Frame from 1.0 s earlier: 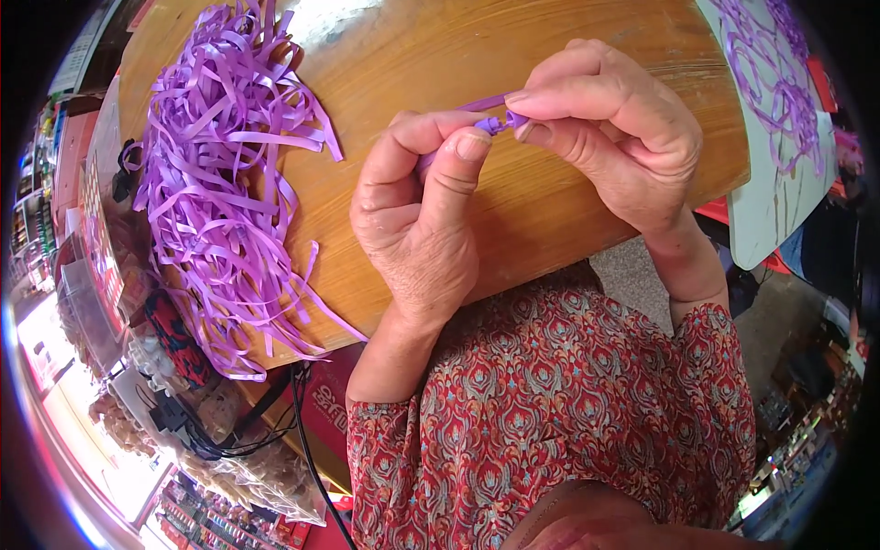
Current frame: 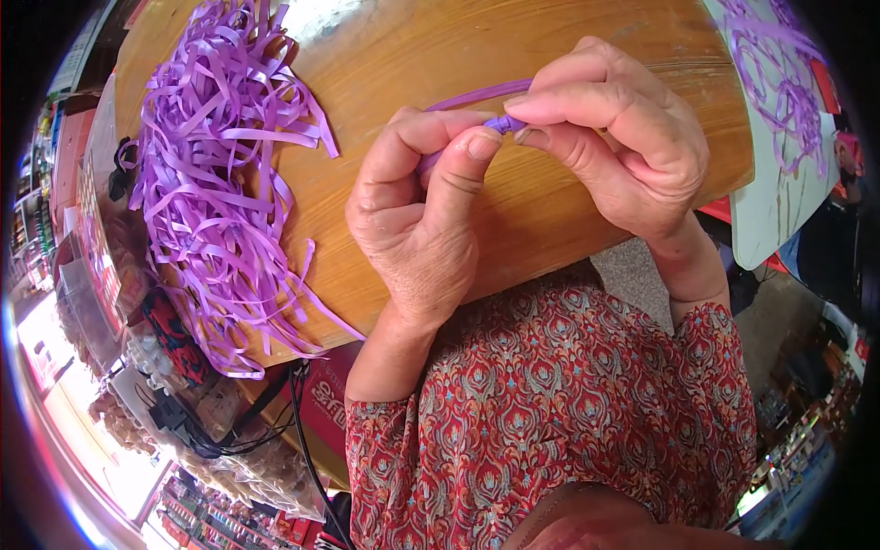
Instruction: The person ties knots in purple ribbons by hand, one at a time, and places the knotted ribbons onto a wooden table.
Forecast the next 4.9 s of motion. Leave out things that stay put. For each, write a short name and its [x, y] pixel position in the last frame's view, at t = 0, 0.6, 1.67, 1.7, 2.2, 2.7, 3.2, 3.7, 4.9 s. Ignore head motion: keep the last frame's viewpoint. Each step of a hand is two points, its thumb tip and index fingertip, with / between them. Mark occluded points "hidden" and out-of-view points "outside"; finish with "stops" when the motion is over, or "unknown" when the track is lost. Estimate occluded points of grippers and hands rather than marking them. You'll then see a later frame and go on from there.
purple ribbon with knotted ends: [484, 94] [487, 85] [508, 74] [507, 73] [500, 76] [517, 75] [506, 71] [526, 74] [542, 64]
left hand: [486, 135]/[478, 131] [497, 149]/[485, 136] [483, 148]/[484, 150] [485, 150]/[485, 151] [491, 154]/[482, 155] [522, 173]/[511, 172] [550, 195]/[536, 188] [540, 174]/[515, 160] [545, 184]/[499, 102]
right hand: [529, 134]/[525, 106] [528, 151]/[521, 114] [514, 155]/[516, 128] [516, 158]/[516, 128] [517, 158]/[509, 122] [566, 183]/[548, 148] [568, 209]/[564, 193] [558, 193]/[551, 130] [585, 159]/[575, 166]

